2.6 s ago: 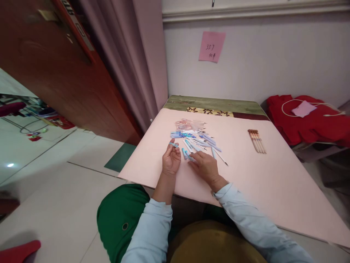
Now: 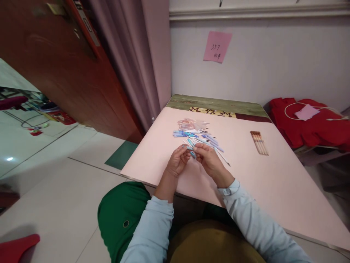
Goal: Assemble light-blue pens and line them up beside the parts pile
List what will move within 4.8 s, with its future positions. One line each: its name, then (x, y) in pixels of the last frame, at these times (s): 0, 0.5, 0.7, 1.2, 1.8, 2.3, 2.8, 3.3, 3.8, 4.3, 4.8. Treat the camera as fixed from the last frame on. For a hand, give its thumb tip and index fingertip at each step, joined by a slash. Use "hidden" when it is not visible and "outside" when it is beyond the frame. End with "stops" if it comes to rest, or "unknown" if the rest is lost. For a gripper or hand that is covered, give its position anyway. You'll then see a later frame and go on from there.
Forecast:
light-blue pen grip section: (188, 148) (181, 144) (182, 144) (183, 144) (184, 144) (184, 144) (188, 145) (188, 147) (187, 148) (181, 145) (182, 144)
left hand: (187, 147)/(188, 146) (178, 144)/(181, 143) (178, 144)/(181, 143) (179, 143)/(183, 143) (180, 144)/(183, 142) (181, 143)/(183, 142) (184, 145)/(185, 144) (187, 146)/(188, 146) (188, 148)/(189, 148) (178, 145)/(181, 144) (178, 144)/(181, 143)
right hand: (193, 148)/(195, 147) (213, 151)/(212, 152) (212, 153)/(210, 155) (207, 149)/(206, 151) (208, 156)/(210, 157) (210, 147)/(208, 149) (211, 146)/(210, 148) (196, 150)/(196, 150) (192, 153)/(195, 155) (202, 152)/(204, 155) (224, 159)/(227, 162)

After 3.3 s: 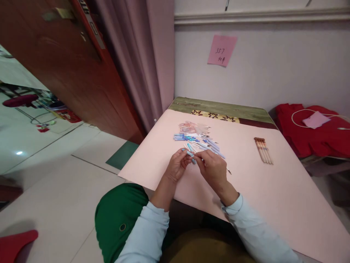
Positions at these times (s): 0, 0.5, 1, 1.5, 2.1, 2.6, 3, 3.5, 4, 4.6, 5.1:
light-blue pen grip section: (188, 152) (187, 154) (180, 149) (181, 149) (183, 151) (182, 150) (180, 150) (181, 149) (183, 142) stops
light-blue pen barrel: hidden hidden hidden (218, 160) (218, 160) (218, 160) (218, 156) (210, 140) (202, 138) (196, 141) (206, 139)
thin white pen refill: hidden hidden hidden (221, 160) (224, 157) (230, 158) (225, 153) (219, 145) (217, 147) (208, 145) (214, 139)
left hand: (187, 151)/(188, 151) (188, 153)/(188, 154) (178, 149)/(180, 149) (178, 149)/(181, 148) (179, 150)/(183, 147) (179, 149)/(182, 146) (178, 149)/(182, 146) (180, 150)/(183, 146) (180, 141)/(183, 139) stops
right hand: (196, 156)/(195, 156) (192, 159)/(194, 161) (201, 158)/(204, 162) (225, 166)/(228, 169) (230, 164)/(228, 165) (231, 166)/(228, 166) (217, 160)/(222, 162) (205, 141)/(205, 141) (201, 140)/(200, 137) (197, 145)/(199, 136) (218, 140)/(207, 138)

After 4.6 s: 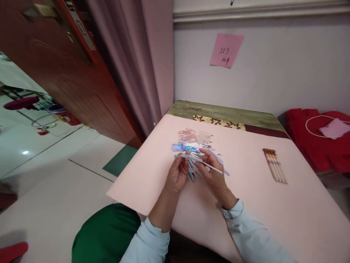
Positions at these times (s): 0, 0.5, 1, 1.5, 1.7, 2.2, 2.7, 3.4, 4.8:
light-blue pen barrel: (197, 158) (209, 158) (209, 160) (208, 160) (204, 161) (205, 166) (219, 157) (204, 164) (199, 166)
thin white pen refill: (212, 167) (218, 161) (219, 163) (213, 162) (209, 164) (198, 164) (199, 163) (192, 160) hidden
left hand: (180, 156)/(183, 153) (178, 155)/(182, 153) (178, 156)/(181, 153) (179, 156)/(183, 153) (180, 157)/(184, 154) (183, 158)/(186, 156) (185, 157)/(187, 158) (185, 157)/(184, 158) (188, 159)/(188, 159)
right hand: (198, 162)/(201, 151) (224, 159)/(210, 155) (225, 161)/(209, 159) (218, 162)/(207, 151) (211, 164)/(204, 152) (200, 166)/(198, 159) (215, 160)/(213, 155) (203, 164)/(202, 161) (199, 167)/(200, 166)

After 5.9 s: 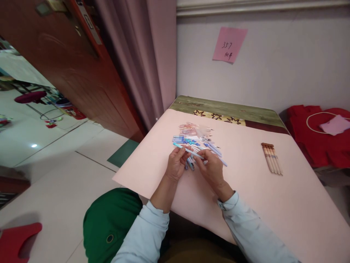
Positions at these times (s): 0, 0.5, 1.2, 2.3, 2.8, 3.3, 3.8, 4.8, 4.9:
light-blue pen grip section: (179, 146) (180, 146) (180, 146) (180, 145) (187, 144) (238, 145) (232, 147) (228, 144) (227, 145)
light-blue pen barrel: (195, 154) (196, 155) (196, 156) (194, 157) (196, 154) (237, 156) (232, 158) (230, 156) (229, 156)
left hand: (186, 148)/(186, 147) (186, 149)/(186, 148) (186, 149)/(187, 148) (187, 149)/(187, 151) (190, 148)/(190, 148) (179, 146)/(176, 146) (186, 138)/(187, 138) (190, 141)/(192, 141) (190, 141)/(194, 141)
right hand: (196, 156)/(198, 156) (193, 156)/(197, 154) (192, 157)/(197, 156) (192, 158)/(195, 153) (199, 158)/(200, 156) (238, 161)/(237, 160) (233, 163)/(232, 162) stops

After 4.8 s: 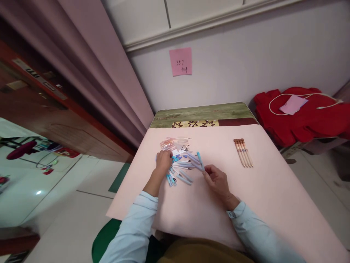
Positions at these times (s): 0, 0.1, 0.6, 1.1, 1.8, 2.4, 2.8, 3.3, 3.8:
light-blue pen grip section: (199, 156) (198, 157) (196, 162) (183, 169) (176, 175) (174, 174) (193, 164) (251, 144) (235, 144)
light-blue pen barrel: (202, 167) (201, 167) (197, 174) (182, 186) (163, 200) (168, 194) (187, 182) (251, 156) (235, 155)
light-blue pen cap: hidden hidden (174, 152) (177, 160) (169, 166) (170, 165) (191, 157) (250, 139) (233, 139)
left hand: (170, 159)/(173, 158) (170, 159)/(174, 158) (177, 154)/(175, 153) (180, 161)/(180, 160) (174, 169)/(173, 168) (175, 170)/(172, 169) (179, 170)/(176, 165) (164, 180)/(163, 178) (165, 180)/(164, 178)
right hand: (204, 172)/(204, 171) (204, 172)/(204, 171) (203, 176)/(202, 175) (197, 187)/(198, 186) (191, 192)/(192, 193) (188, 192)/(189, 189) (201, 182)/(200, 178) (257, 159)/(258, 159) (243, 159)/(242, 158)

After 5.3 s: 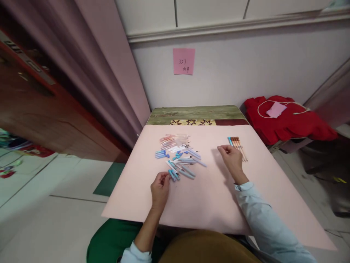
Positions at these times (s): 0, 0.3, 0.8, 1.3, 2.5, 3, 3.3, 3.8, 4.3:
light-blue pen grip section: (172, 175) (172, 175) (172, 175) (172, 175) (163, 177) (165, 176) (172, 176) stops
left hand: (170, 176)/(170, 176) (169, 177)/(168, 177) (163, 176)/(164, 175) (171, 179)/(165, 171) (166, 178)/(162, 171) (166, 178)/(166, 173) (170, 179)/(171, 177) (174, 182)/(176, 178) (175, 182)/(176, 179)
right hand: (220, 147)/(220, 148) (205, 154)/(204, 156) (207, 157)/(206, 159) (206, 158)/(206, 159) (176, 178)/(178, 179) (175, 174)/(177, 175) (178, 170)/(177, 168) (178, 172)/(177, 172) (178, 178)/(175, 176)

